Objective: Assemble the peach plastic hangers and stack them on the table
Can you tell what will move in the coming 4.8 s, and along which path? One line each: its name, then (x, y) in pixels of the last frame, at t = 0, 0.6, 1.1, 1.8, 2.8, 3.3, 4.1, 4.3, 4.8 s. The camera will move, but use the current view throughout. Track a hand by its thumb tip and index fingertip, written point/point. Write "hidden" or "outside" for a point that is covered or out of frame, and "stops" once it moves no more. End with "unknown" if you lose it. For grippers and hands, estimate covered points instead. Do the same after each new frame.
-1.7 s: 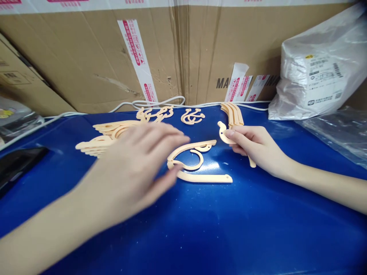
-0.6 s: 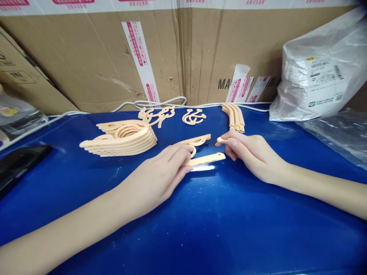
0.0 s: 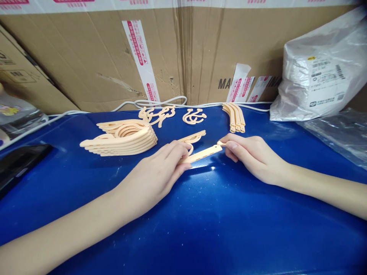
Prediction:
small peach hanger extension arm: (224, 144) (230, 147) (231, 151) (231, 153) (230, 157) (234, 151) (230, 158) (232, 160) (236, 164)
left hand: (190, 162)/(189, 162) (190, 165)/(190, 165) (190, 167)/(187, 169) (188, 168)/(195, 163) (190, 169)/(197, 159) (189, 169)/(199, 153) (189, 169)/(198, 160) (189, 171)/(195, 167) (188, 170)/(191, 168)
right hand: (226, 143)/(230, 158) (219, 154)/(222, 156) (221, 155)/(227, 160) (223, 160)/(230, 161) (224, 162)/(234, 161) (221, 158)/(232, 162) (224, 163)/(233, 161) (225, 164)/(235, 160) (221, 166)/(233, 160)

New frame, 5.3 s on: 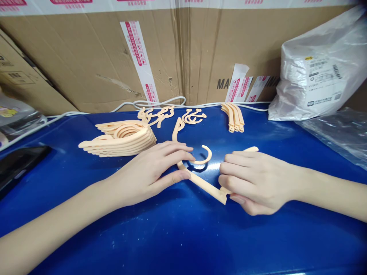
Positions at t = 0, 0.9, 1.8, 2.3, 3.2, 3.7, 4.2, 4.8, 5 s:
peach folding hanger: (190, 167) (186, 178) (190, 181) (192, 184) (186, 177) (184, 175) (183, 176) (184, 168) (184, 168)
small peach hanger extension arm: (238, 170) (224, 196) (216, 180) (215, 180) (215, 181) (211, 180) (206, 179) (198, 178) (204, 181)
left hand: (189, 174)/(195, 162) (182, 164)/(181, 174) (187, 181)/(190, 187) (190, 190)/(198, 195) (188, 169)/(195, 169) (184, 168)/(193, 157) (185, 171)/(193, 155) (183, 163)/(188, 148) (183, 163)/(190, 149)
right hand: (229, 192)/(226, 191) (228, 204)/(224, 196) (222, 203)/(222, 195) (223, 200)/(224, 195) (224, 201)/(225, 197) (224, 205)/(219, 194) (225, 231)/(203, 185) (226, 203)/(207, 194) (226, 198)/(204, 193)

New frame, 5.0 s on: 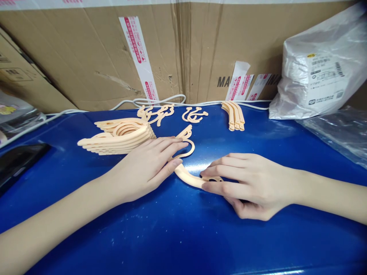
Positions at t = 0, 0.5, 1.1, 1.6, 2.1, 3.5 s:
peach folding hanger: (183, 167) (188, 161) (192, 164) (197, 159) (196, 167) (194, 169)
small peach hanger extension arm: (204, 179) (204, 171) (204, 162) (207, 152) (195, 153) hidden
left hand: (182, 161)/(190, 147) (182, 157)/(194, 144) (175, 159)/(193, 152) (180, 162)/(190, 143) (172, 163)/(191, 152) (188, 189)/(199, 152)
right hand: (226, 197)/(204, 191) (222, 181)/(202, 178) (218, 162)/(212, 154) (214, 170)/(209, 160) (215, 190)/(207, 168) (215, 171)/(230, 174)

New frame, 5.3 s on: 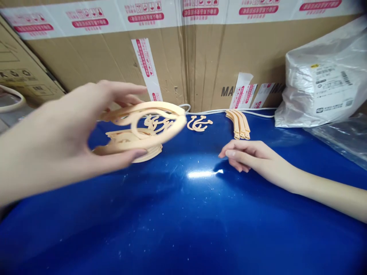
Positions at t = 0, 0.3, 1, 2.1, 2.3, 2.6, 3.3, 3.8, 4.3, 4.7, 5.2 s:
right hand: (226, 151)/(221, 160) (223, 157)/(220, 164) (226, 158)/(223, 167) (224, 160)/(222, 169) stops

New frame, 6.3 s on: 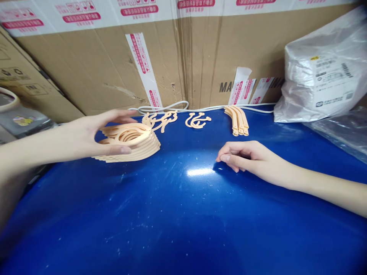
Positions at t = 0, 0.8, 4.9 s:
left hand: (131, 146)/(135, 114) (142, 147)/(143, 115) (111, 156)/(110, 111)

